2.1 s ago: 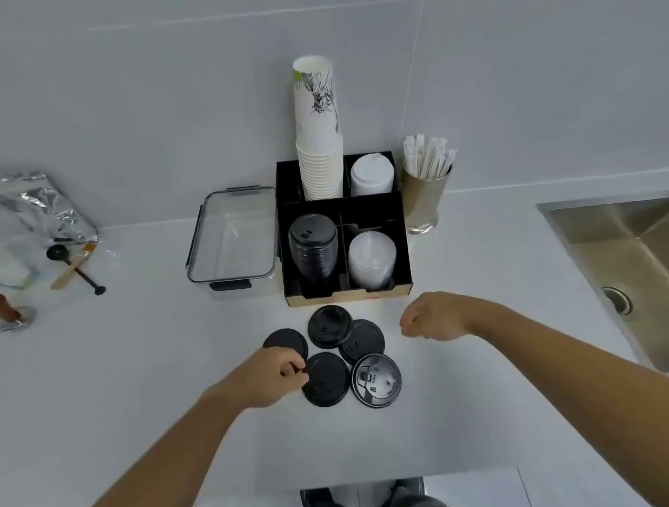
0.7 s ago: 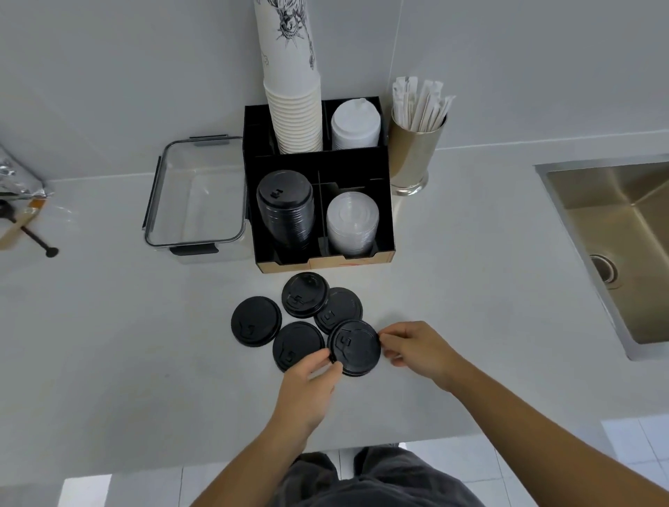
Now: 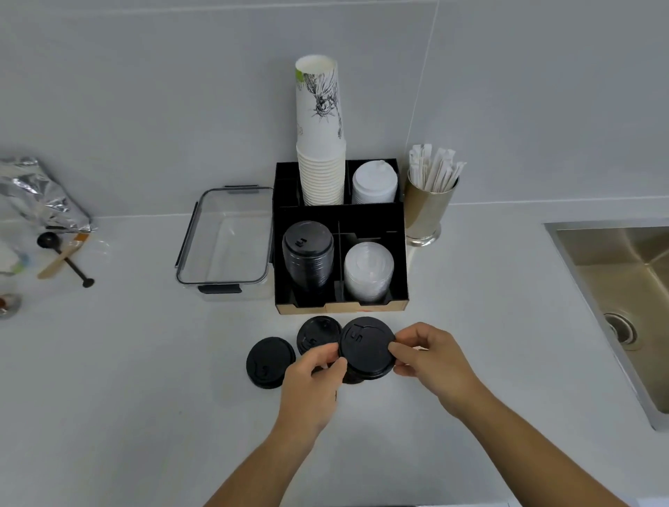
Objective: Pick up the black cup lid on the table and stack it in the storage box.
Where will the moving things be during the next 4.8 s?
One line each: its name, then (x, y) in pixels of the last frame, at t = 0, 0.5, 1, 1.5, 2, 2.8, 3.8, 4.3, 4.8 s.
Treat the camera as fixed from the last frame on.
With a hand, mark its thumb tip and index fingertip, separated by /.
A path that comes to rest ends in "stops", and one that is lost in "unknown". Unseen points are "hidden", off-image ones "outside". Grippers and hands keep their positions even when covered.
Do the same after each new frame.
black cup lid: (367, 347) (345, 288) (319, 275) (302, 227) (306, 218) (306, 235) stops
left hand: (344, 360)/(349, 347) (318, 308)/(318, 296) (295, 253)/(297, 247) (280, 218)/(281, 210) (286, 211)/(288, 207) (286, 230)/(289, 236) (276, 247)/(281, 248) (273, 350)/(279, 352) (282, 388)/(276, 398)
right hand: (390, 346)/(392, 347) (362, 297)/(361, 270) (342, 275)/(333, 251) (332, 244)/(323, 223) (326, 224)/(311, 215) (325, 239)/(314, 233) (341, 245)/(342, 233) (343, 323)/(337, 319) (338, 392)/(344, 396)

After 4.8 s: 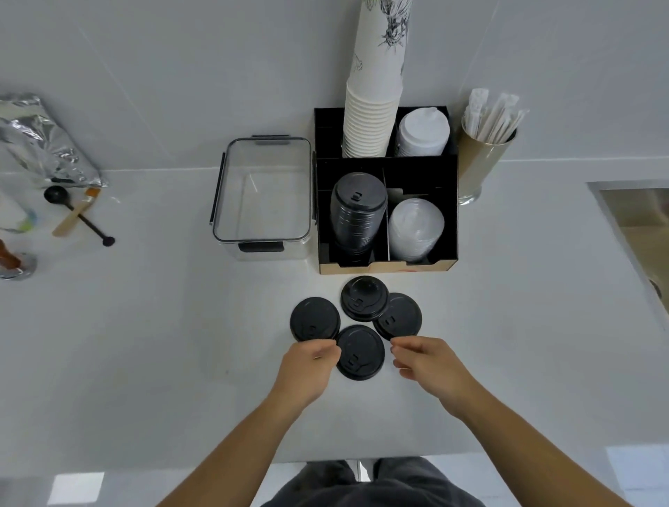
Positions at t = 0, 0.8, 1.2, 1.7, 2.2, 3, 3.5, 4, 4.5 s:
black cup lid: (360, 351) (360, 359) (356, 348) (352, 281) (356, 204) (364, 184) (360, 193) stops
left hand: (336, 348)/(332, 357) (341, 362)/(339, 369) (333, 349)/(332, 340) (328, 284)/(325, 261) (327, 206)/(329, 183) (340, 180)/(345, 167) (339, 189)/(342, 178) (339, 192)/(338, 175) (302, 256)/(307, 250)
right hand: (394, 351)/(398, 355) (392, 366)/(366, 346) (383, 343)/(364, 328) (379, 278)/(366, 258) (385, 201)/(374, 181) (386, 184)/(383, 176) (380, 194)/(375, 187) (380, 198)/(379, 186) (384, 227)/(388, 214)

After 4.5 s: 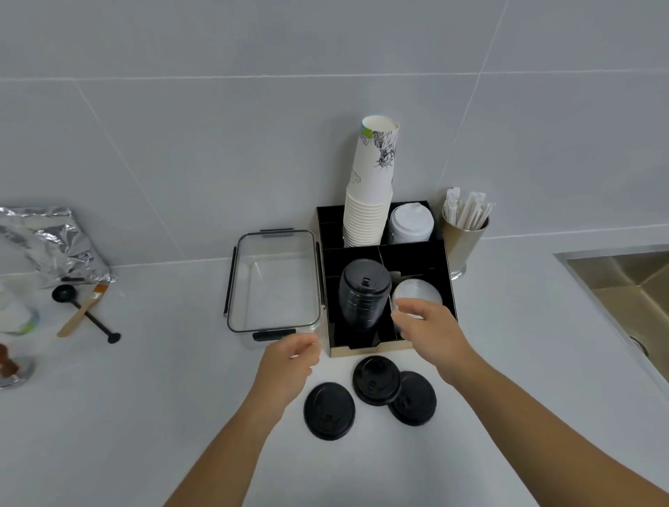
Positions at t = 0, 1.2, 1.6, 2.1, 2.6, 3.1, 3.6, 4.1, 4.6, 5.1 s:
black cup lid: (329, 411) (331, 415) (332, 396) (347, 350) (368, 291) (373, 253) (369, 268) stops
left hand: (318, 343)/(322, 336) (308, 417)/(305, 415) (308, 397)/(313, 393) (322, 347)/(317, 338) (344, 290)/(341, 278) (350, 248)/(351, 236) (347, 264)/(349, 255) (346, 269)/(348, 261) (334, 293)/(342, 291) (349, 366)/(354, 369)
right hand: (392, 311)/(393, 297) (365, 434)/(340, 426) (364, 407)/(343, 409) (382, 349)/(368, 349) (396, 293)/(392, 289) (396, 255)/(394, 253) (391, 268)/(387, 266) (391, 276)/(385, 274) (405, 303)/(402, 307) (410, 372)/(405, 375)

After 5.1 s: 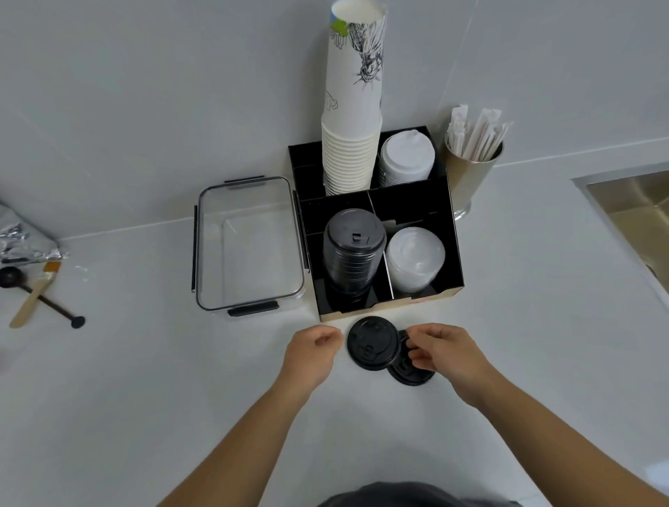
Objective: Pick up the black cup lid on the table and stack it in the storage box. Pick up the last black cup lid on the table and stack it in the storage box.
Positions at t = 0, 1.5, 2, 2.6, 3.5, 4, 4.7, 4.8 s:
black cup lid: (373, 343) (369, 311) (364, 236) (359, 226) (357, 231) stops
left hand: (342, 334)/(347, 338) (342, 319)/(341, 312) (334, 238)/(335, 225) (333, 221)/(338, 213) (329, 232)/(329, 221) (363, 319)/(367, 318) (389, 346)/(389, 336) (390, 349)/(391, 339)
right hand: (410, 335)/(404, 340) (400, 309)/(398, 306) (395, 234)/(395, 225) (386, 228)/(380, 220) (392, 237)/(389, 225) (438, 297)/(432, 289) (447, 389)/(444, 391) (441, 389)/(426, 386)

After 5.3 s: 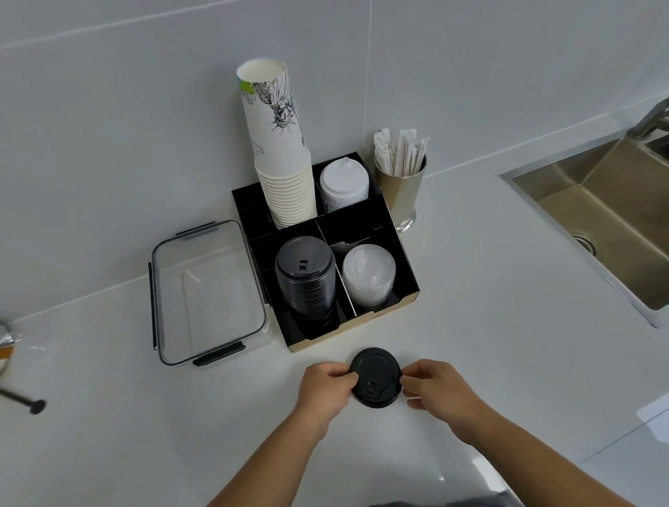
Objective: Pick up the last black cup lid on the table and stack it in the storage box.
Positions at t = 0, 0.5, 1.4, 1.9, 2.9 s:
black cup lid: (375, 377) (369, 346) (303, 243) (305, 249) (306, 258)
left hand: (356, 378)/(360, 376) (347, 356)/(348, 347) (277, 249)/(283, 229) (282, 257)/(282, 240) (286, 265)/(281, 249)
right hand: (405, 381)/(398, 383) (392, 341)/(399, 345) (331, 240)/(323, 234) (330, 246)/(325, 241) (328, 254)/(321, 247)

